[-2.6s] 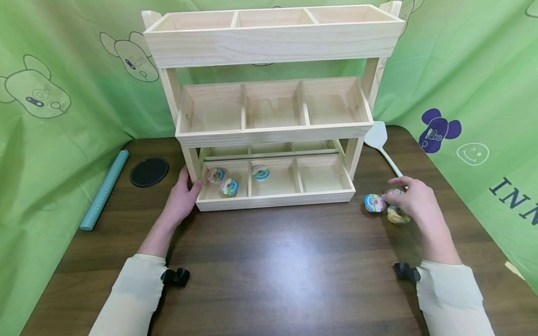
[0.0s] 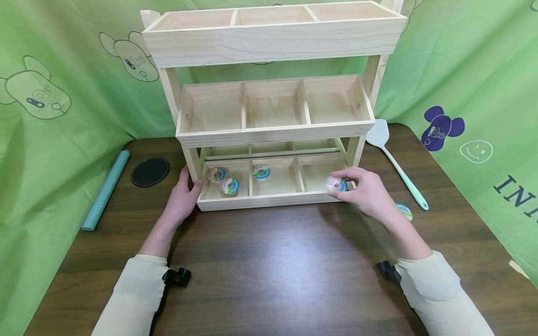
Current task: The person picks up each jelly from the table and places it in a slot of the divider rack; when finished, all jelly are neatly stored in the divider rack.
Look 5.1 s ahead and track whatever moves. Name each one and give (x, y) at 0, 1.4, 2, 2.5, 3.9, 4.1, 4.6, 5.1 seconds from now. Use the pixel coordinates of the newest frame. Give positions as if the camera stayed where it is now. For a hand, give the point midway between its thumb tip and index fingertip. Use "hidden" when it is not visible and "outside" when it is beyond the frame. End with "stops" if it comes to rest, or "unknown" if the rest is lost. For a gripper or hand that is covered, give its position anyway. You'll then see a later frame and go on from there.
pink jelly cup: (336, 185) (307, 178) (295, 178) (286, 178) (277, 181) stops
right hand: (336, 185) (306, 178) (293, 179) (284, 180) (274, 182) (278, 178) (298, 172) (322, 172)

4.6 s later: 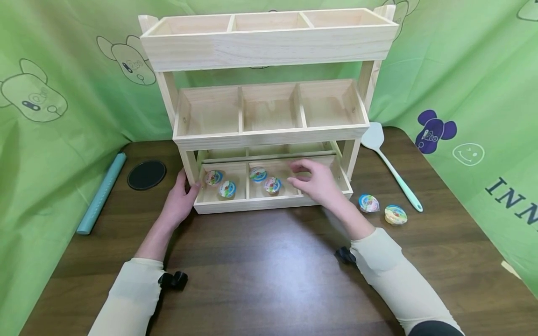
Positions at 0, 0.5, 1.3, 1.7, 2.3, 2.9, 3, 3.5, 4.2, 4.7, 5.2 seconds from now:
pink jelly cup with blue lid: (368, 203) (368, 203) (368, 203) (368, 203) (366, 203) (365, 197) (364, 195) (351, 190) (337, 185) (333, 180) (319, 177)
right hand: (294, 174) (318, 174) (359, 180) (360, 194) (365, 206) (364, 197) (363, 195) (351, 189) (336, 185) (331, 179) (318, 176)

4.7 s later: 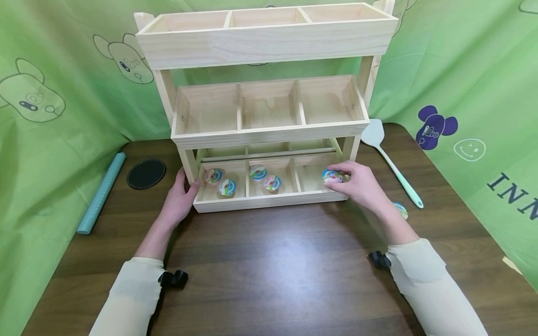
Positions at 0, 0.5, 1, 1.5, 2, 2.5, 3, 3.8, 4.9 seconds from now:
pink jelly cup with blue lid: (333, 177) (319, 175) (311, 172) (307, 170) stops
right hand: (331, 176) (318, 173) (309, 172) (307, 171) (305, 169) (306, 169) (311, 163) (329, 167) (380, 184)

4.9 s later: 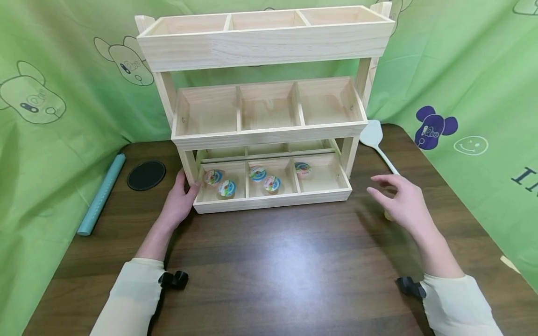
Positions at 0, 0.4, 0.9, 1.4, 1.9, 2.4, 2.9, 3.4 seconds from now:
yellow jelly cup: (388, 215) (388, 215) (393, 210) (379, 199) (364, 189) (348, 181) (331, 178) (324, 176)
right hand: (377, 184) (386, 197) (390, 208) (377, 196) (363, 187) (347, 180) (331, 178) (323, 178)

